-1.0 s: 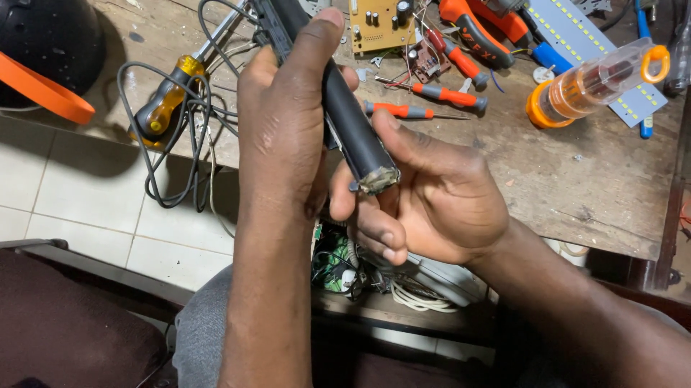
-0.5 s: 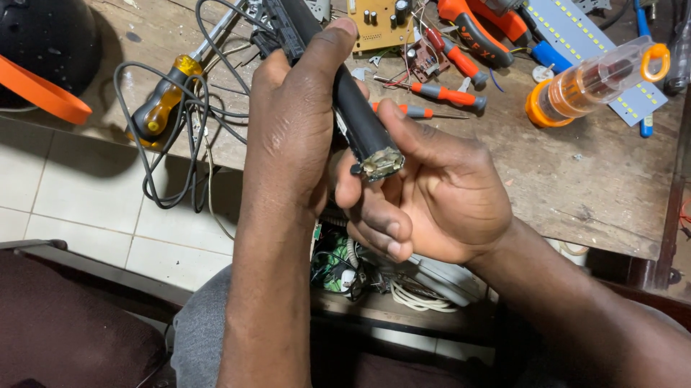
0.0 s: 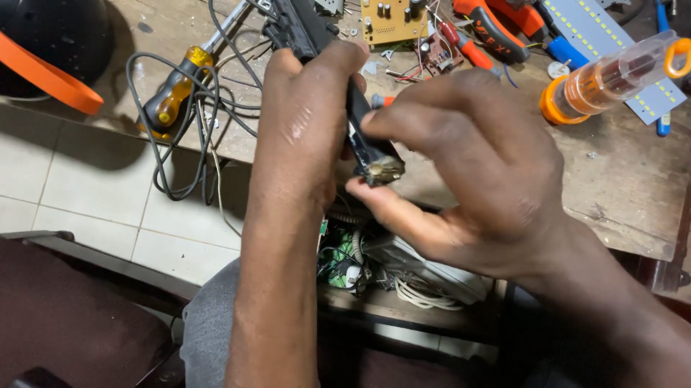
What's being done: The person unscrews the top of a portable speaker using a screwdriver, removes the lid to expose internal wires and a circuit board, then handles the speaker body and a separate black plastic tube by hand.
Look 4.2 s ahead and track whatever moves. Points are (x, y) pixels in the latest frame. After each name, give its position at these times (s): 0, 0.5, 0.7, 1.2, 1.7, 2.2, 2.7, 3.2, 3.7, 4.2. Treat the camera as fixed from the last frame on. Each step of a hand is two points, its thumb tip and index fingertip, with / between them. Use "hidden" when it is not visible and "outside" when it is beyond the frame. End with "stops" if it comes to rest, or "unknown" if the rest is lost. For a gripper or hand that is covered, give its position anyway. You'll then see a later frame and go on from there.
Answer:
long black plastic tube (battery casing): (348, 95) (356, 90) (353, 93) (367, 103) (377, 109) (380, 114) (313, 100) (325, 118) (334, 122) (343, 116)
left hand: (356, 47)/(347, 74) (370, 22)/(357, 56) (374, 26)/(364, 57) (382, 37)/(371, 66) (387, 43)/(374, 79) (390, 32)/(379, 74) outside/(308, 41) outside/(315, 41) (323, 1)/(310, 45) outside/(329, 36)
right hand: (347, 172)/(377, 118) (361, 157)/(398, 127) (357, 161)/(403, 137) (374, 154)/(448, 184) (378, 164)/(458, 198) (380, 166)/(455, 196) (350, 198)/(425, 209) (361, 213)/(408, 230) (375, 166)/(377, 232) (384, 162)/(384, 230)

